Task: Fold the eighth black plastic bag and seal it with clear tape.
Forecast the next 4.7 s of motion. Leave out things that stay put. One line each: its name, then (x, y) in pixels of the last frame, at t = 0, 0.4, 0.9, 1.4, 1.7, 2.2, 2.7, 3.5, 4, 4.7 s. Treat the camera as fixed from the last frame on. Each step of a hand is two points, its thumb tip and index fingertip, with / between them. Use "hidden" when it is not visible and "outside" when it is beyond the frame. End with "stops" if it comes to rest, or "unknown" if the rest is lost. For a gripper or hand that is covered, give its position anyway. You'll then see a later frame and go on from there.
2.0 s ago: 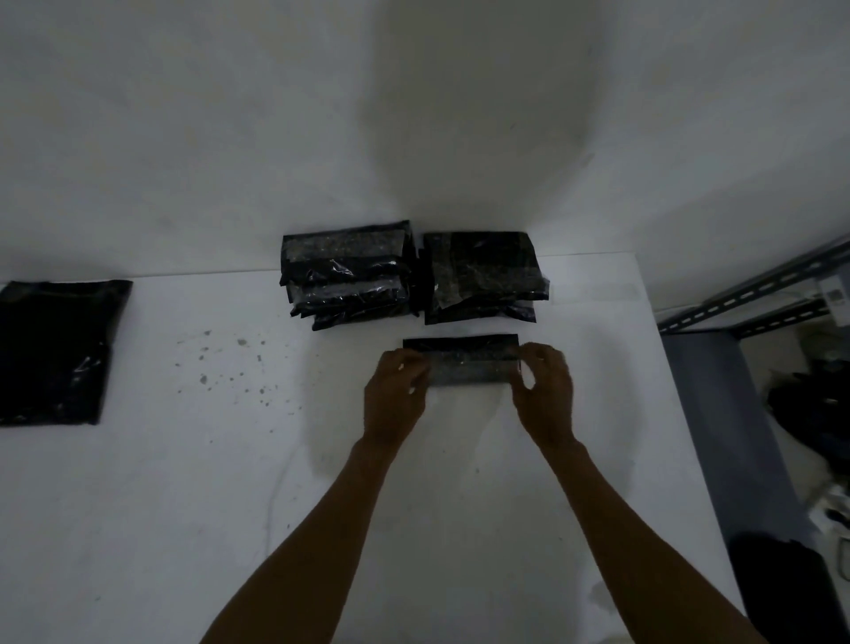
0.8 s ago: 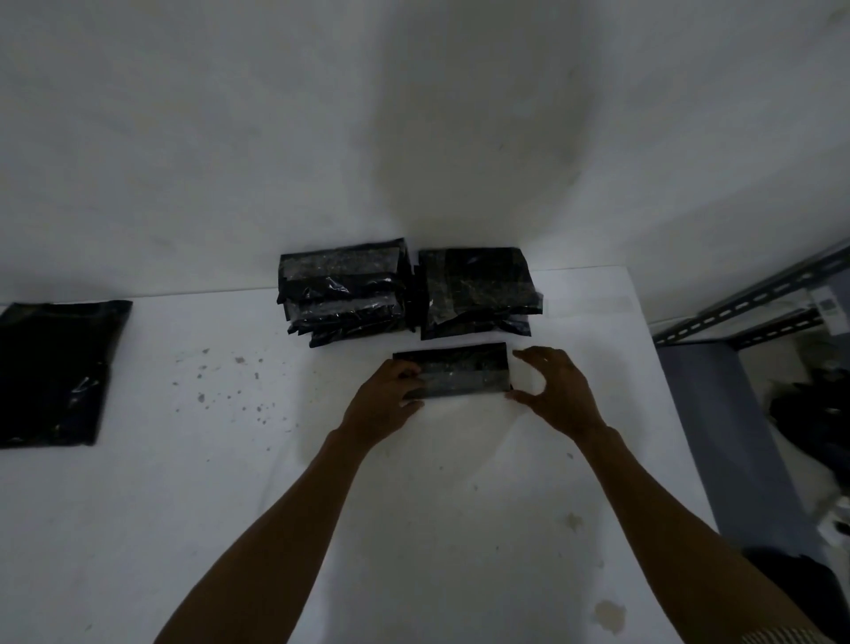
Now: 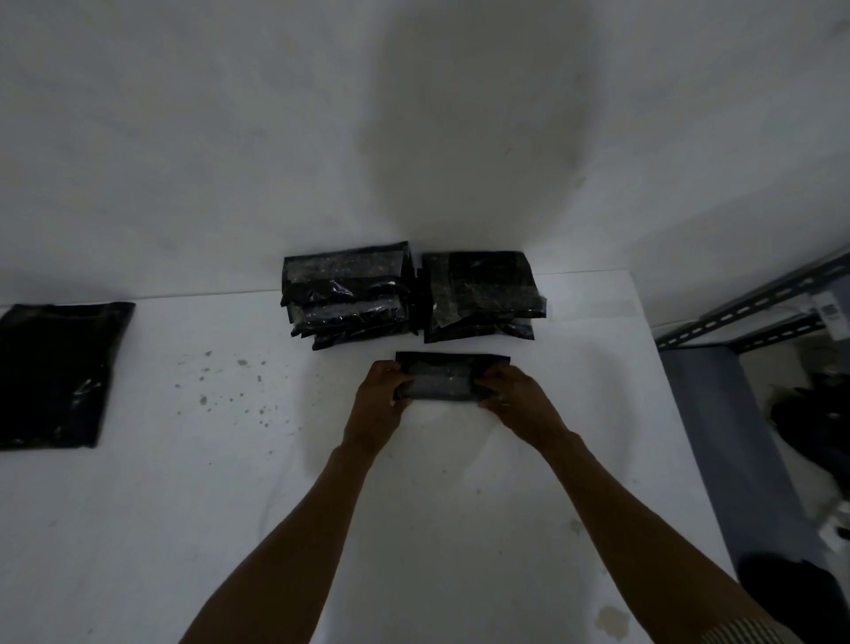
black plastic bag: (452, 376) (460, 374) (462, 376) stops
left hand: (409, 403)/(409, 381) (398, 402)/(397, 389) (406, 400)/(412, 384) (442, 404)/(446, 380) (428, 403)/(437, 377) (432, 404)/(446, 380) (443, 400)/(446, 382) (449, 410)/(449, 369) (445, 421)/(435, 371) (450, 435)/(443, 384)
right hand: (484, 407)/(481, 382) (498, 403)/(498, 381) (501, 400)/(496, 383) (469, 400)/(471, 371) (486, 400)/(483, 372) (472, 405)/(470, 380) (468, 402)/(467, 377) (473, 406)/(474, 369) (500, 420)/(513, 376) (460, 428)/(478, 382)

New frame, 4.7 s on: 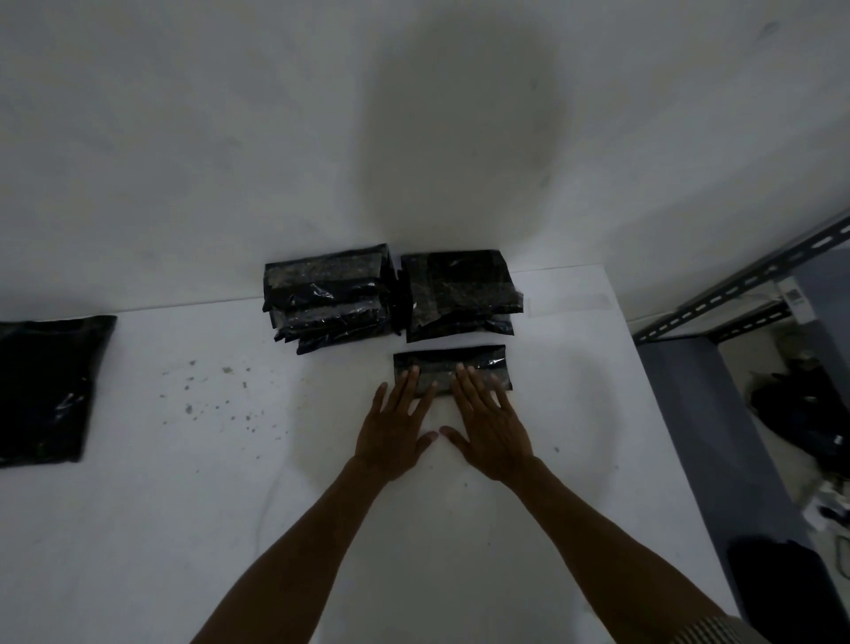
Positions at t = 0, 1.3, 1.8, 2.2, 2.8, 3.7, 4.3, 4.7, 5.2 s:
black plastic bag: (452, 370) (455, 375) (454, 378) (456, 379) (456, 378) (452, 381) (456, 383) (457, 379) (475, 306)
left hand: (436, 431)/(427, 382) (428, 424)/(420, 384) (437, 437)/(418, 387) (432, 429)/(423, 386) (414, 394)/(423, 395) (415, 399)/(418, 389) (368, 403)/(356, 373) stops
right hand: (445, 424)/(461, 379) (460, 416)/(467, 378) (483, 418)/(492, 384) (469, 408)/(463, 388) (450, 395)/(448, 390) (488, 409)/(481, 400) (433, 426)/(433, 390) (436, 411)/(441, 360) (452, 327)/(461, 285)

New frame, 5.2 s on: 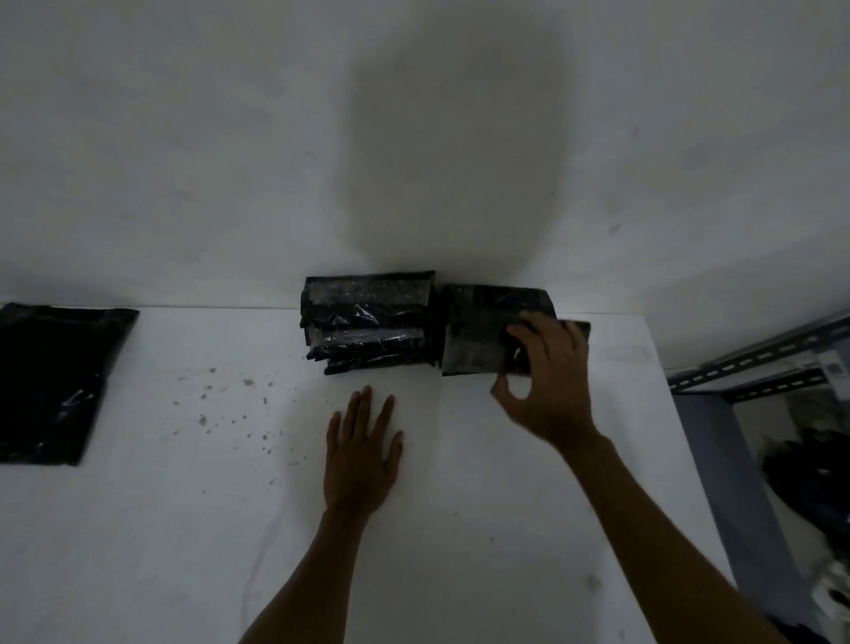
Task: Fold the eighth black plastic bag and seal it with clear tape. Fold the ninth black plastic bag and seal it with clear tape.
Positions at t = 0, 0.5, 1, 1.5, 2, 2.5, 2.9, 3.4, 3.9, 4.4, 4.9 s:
black plastic bag: (518, 345) (511, 323) (511, 315) stops
black plastic bag: (48, 384) (48, 384) (48, 384) (40, 377) (151, 441) (335, 506) (419, 512) (431, 508) stops
left hand: (395, 435)/(382, 397) (396, 434)/(383, 396) (234, 429)/(217, 398) (67, 416)/(16, 396) (197, 494)/(159, 477) (296, 558)/(268, 534) (378, 508)/(346, 468) (408, 499)/(387, 449) (378, 422)/(379, 408) (378, 425)/(384, 419) (374, 428)/(375, 422)
right hand: (501, 368)/(516, 326) (498, 334)/(495, 306) (323, 456)/(327, 421) (231, 460)/(245, 412) (247, 438)/(266, 411) (364, 497)/(374, 507) (467, 496)/(485, 479) (467, 498)/(478, 455) (499, 428)/(498, 425) (483, 428)/(493, 414) (473, 425)/(486, 413)

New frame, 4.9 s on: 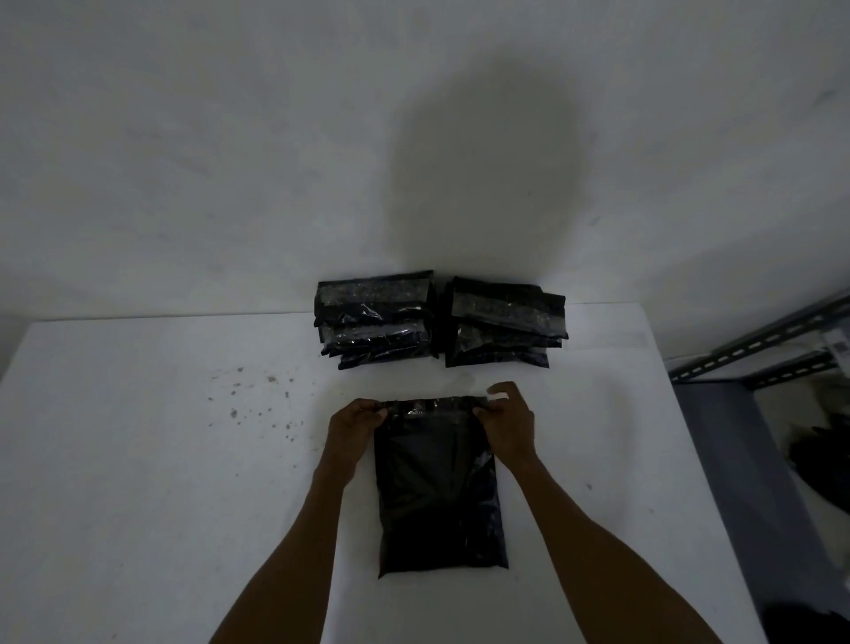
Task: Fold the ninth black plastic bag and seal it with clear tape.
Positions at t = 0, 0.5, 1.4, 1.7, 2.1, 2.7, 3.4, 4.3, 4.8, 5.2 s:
black plastic bag: (438, 483) (438, 482) (445, 480) (446, 486) (447, 489) stops
left hand: (384, 415)/(385, 410) (382, 412)/(384, 406) (413, 447)/(382, 469) (419, 468)/(397, 479) (427, 480)/(401, 458) (427, 470)/(410, 450) (437, 483)/(434, 483) (414, 472)/(395, 457) (418, 479)/(406, 468) (427, 489)/(409, 464)
right hand: (475, 410)/(487, 399) (481, 409)/(488, 404) (482, 449)/(513, 459) (473, 462)/(498, 484) (472, 483)/(495, 466) (492, 472)/(502, 450) (464, 489)/(461, 486) (494, 477)/(513, 468) (484, 483)/(502, 480) (475, 492)/(498, 462)

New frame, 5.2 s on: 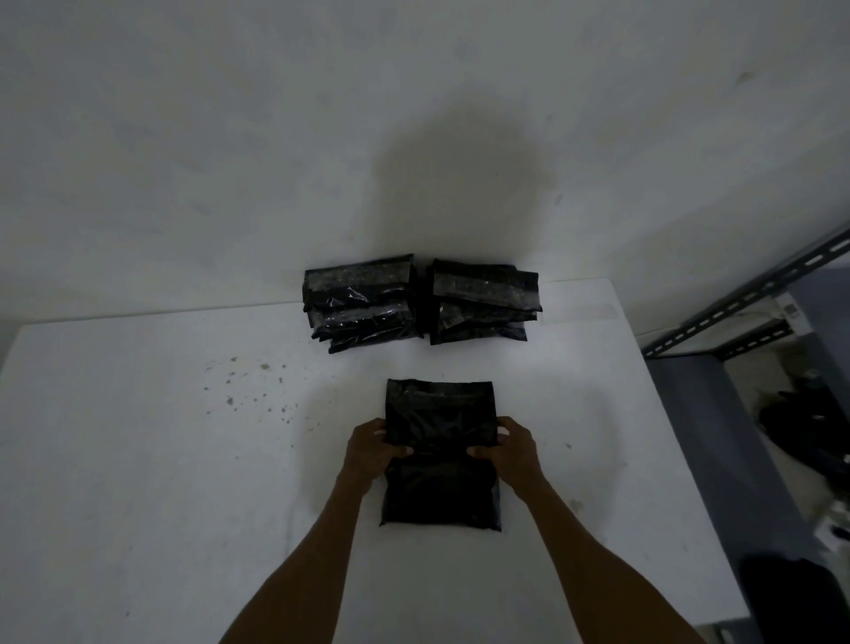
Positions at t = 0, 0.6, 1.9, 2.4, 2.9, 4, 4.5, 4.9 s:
black plastic bag: (441, 453) (444, 450) (446, 484) stops
left hand: (418, 455)/(401, 436) (401, 448)/(400, 433) (387, 439)/(371, 437) (392, 441)/(376, 434) (398, 455)/(378, 446) (392, 449)/(380, 443) (392, 451)/(377, 439) (398, 452)/(378, 436)
right hand: (463, 457)/(484, 430) (484, 443)/(486, 429) (492, 435)/(501, 437) (503, 447)/(511, 444) (495, 466)/(509, 457) (500, 439)/(509, 438) (504, 456)/(513, 444) (504, 456)/(518, 442)

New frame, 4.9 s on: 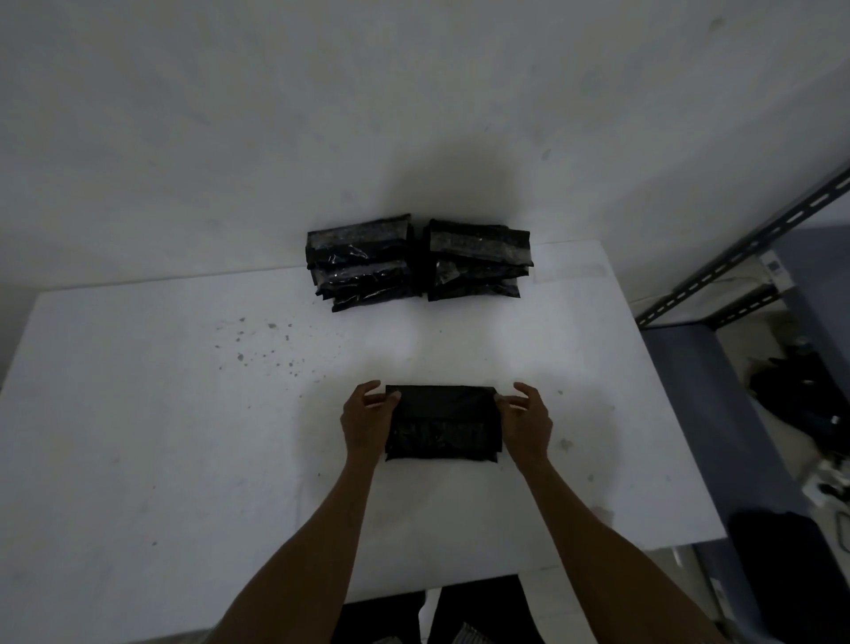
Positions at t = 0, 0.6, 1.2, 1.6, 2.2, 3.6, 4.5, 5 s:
black plastic bag: (444, 422) (444, 421) (445, 421) (445, 421) (445, 421) (453, 362) stops
left hand: (400, 396)/(380, 383) (433, 435)/(429, 410) (435, 431)/(429, 408) (432, 435)/(430, 408) (433, 433)/(430, 406) (417, 372)/(393, 351) (432, 401)/(440, 375) (448, 394)/(452, 375)
right hand: (499, 399)/(512, 387) (495, 379)/(507, 383) (494, 376)/(511, 382) (494, 386)/(500, 389) (496, 379)/(516, 379) (479, 389)/(486, 360) (482, 398)/(471, 372) (480, 393)/(472, 372)

